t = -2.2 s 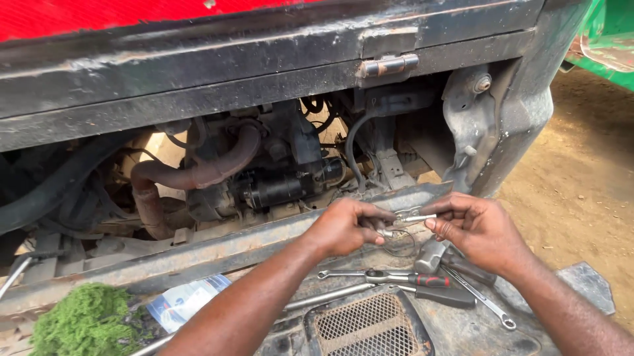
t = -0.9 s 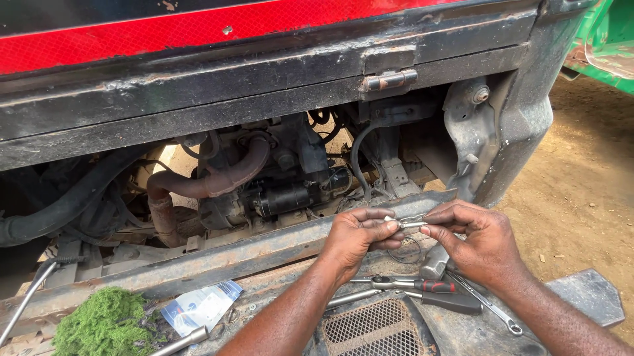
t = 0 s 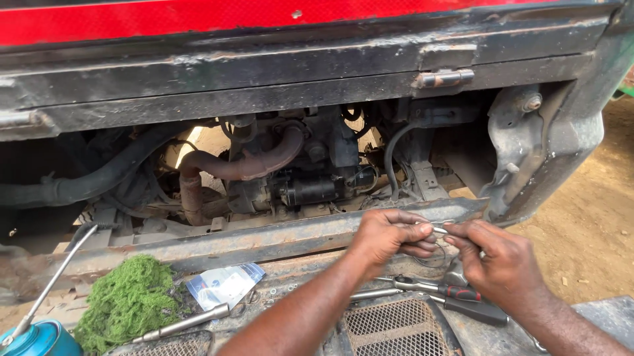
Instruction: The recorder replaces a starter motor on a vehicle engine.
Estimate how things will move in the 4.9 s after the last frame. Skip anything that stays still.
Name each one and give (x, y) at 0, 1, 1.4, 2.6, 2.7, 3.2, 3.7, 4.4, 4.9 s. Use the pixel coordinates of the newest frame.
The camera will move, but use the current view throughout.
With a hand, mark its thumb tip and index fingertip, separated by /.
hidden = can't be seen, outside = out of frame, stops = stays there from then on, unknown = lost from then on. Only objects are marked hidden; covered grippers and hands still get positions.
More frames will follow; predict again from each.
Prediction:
short chrome socket extension: (439, 230) (337, 184) (339, 186) (344, 186) (345, 184) (339, 197) (337, 201) (344, 195) (345, 195)
left hand: (423, 227)/(426, 223) (330, 196)/(324, 177) (329, 194)/(324, 181) (337, 184)/(327, 181) (337, 183)/(328, 180) (323, 204)/(327, 179) (327, 205)/(324, 183) (327, 198)/(326, 186) (324, 188)/(325, 185)
right hand: (455, 241)/(445, 228) (348, 181)/(348, 178) (348, 182)/(348, 183) (348, 184)/(352, 188) (347, 183)/(345, 188) (345, 190)/(345, 196) (344, 199)/(342, 199) (346, 196)/(343, 190) (346, 192)/(348, 195)

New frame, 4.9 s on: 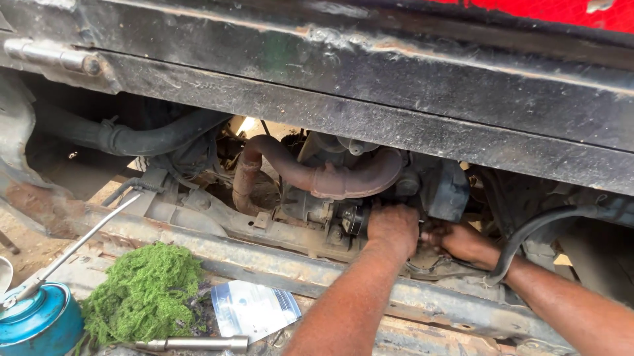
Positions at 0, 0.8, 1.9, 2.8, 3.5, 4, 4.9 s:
short chrome socket extension: (422, 240) (422, 239) hidden (423, 238) (427, 230) (425, 225) (442, 239)
left hand: (407, 229)/(407, 225) (403, 240)/(405, 227) (405, 242)/(407, 227) (406, 240)/(409, 227) (421, 244)/(417, 221) (430, 235)/(420, 226) (436, 234)/(423, 226)
right hand: (424, 236)/(424, 240) (426, 234)/(423, 235) (425, 237)/(423, 238) (427, 240)/(427, 240) (438, 229)/(437, 233) (436, 225)/(443, 234) outside

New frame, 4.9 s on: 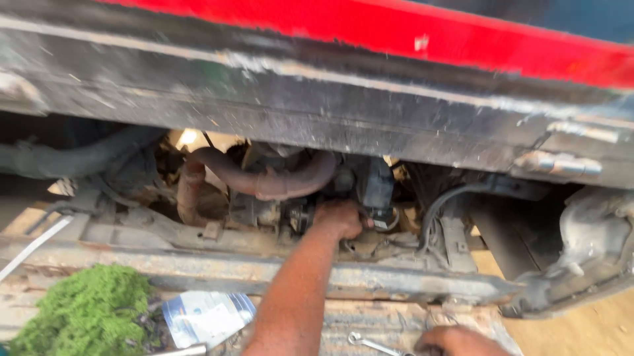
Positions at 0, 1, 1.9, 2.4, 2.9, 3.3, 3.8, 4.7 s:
short chrome socket extension: (378, 223) (414, 354) outside (388, 247) (380, 219) (378, 217) (376, 218) hidden
ratchet wrench with red and black handle: hidden outside outside (421, 289) (409, 226) (405, 222) (403, 239) (386, 217)
left hand: (372, 220)/(362, 215) outside outside (384, 257)/(380, 248) (363, 229)/(366, 217) (369, 227)/(363, 220) (368, 225)/(360, 214) (373, 223)/(367, 224)
right hand: (429, 355)/(425, 344) outside outside (405, 263)/(406, 236) (409, 236)/(405, 227) (405, 243)/(400, 234) (390, 257)/(397, 260) (393, 226)/(387, 211)

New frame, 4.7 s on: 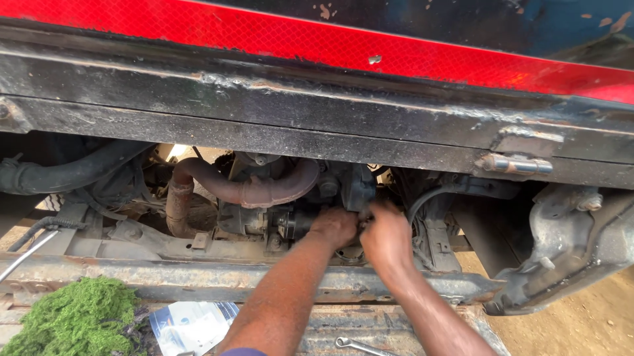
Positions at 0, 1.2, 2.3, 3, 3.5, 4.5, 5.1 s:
ratchet wrench with red and black handle: (366, 216) (378, 242) (377, 211) (379, 202) (386, 216) (375, 201) (377, 217)
right hand: (374, 224)/(369, 211) (385, 251)/(372, 236) (373, 209)/(372, 211) (374, 212)/(370, 210) (377, 215)/(378, 214) (373, 211)/(371, 212) (376, 207)/(375, 212)

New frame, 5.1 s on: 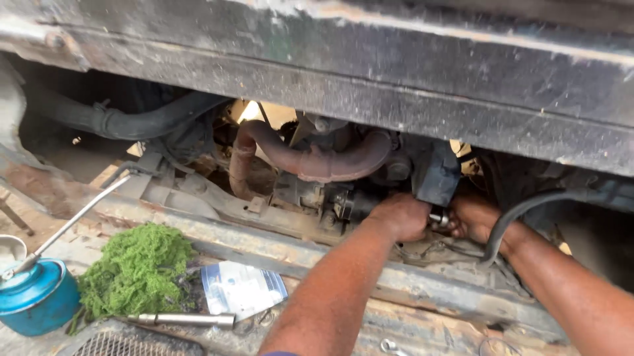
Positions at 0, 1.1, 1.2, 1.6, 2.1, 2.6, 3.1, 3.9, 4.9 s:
ratchet wrench with red and black handle: (449, 217) (457, 222) (451, 206) (452, 228) (450, 224) (450, 203) (450, 211) (458, 214) (447, 197)
right hand: (449, 205)/(446, 210) (449, 219)/(447, 214) (447, 216)/(445, 215) (446, 223)/(444, 219) (450, 222)/(442, 217) (446, 210)/(443, 212) (448, 203)/(444, 206) (446, 222)/(445, 214) (450, 200)/(444, 200)

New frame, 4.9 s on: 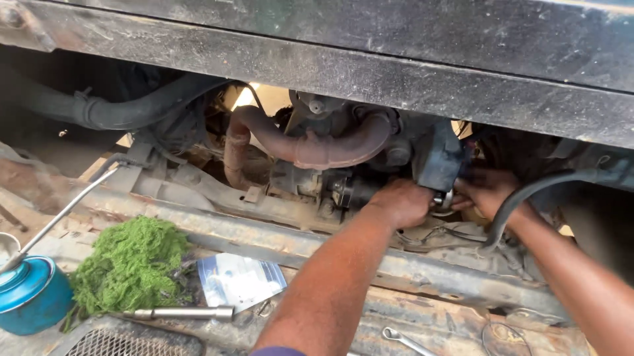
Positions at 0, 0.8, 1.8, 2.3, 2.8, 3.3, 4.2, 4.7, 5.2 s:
ratchet wrench with red and black handle: (458, 180) (455, 203) (467, 181) (465, 175) (460, 185) (470, 194) (463, 176) (465, 188) (469, 180)
left hand: (423, 206)/(425, 203) (424, 196)/(425, 197) (426, 201)/(430, 195) (425, 201)/(427, 198) (428, 217)/(426, 204) (429, 200)/(428, 197) (421, 223)/(424, 205) (428, 212)/(430, 200) (424, 217)/(423, 203)
right hand: (461, 184)/(454, 183) (447, 179)/(446, 185) (456, 197)/(457, 193) (460, 191)/(452, 190) (465, 177)/(457, 182) (455, 198)/(463, 198) (476, 160)/(466, 166) (466, 166)/(457, 168) (480, 172)/(471, 184)

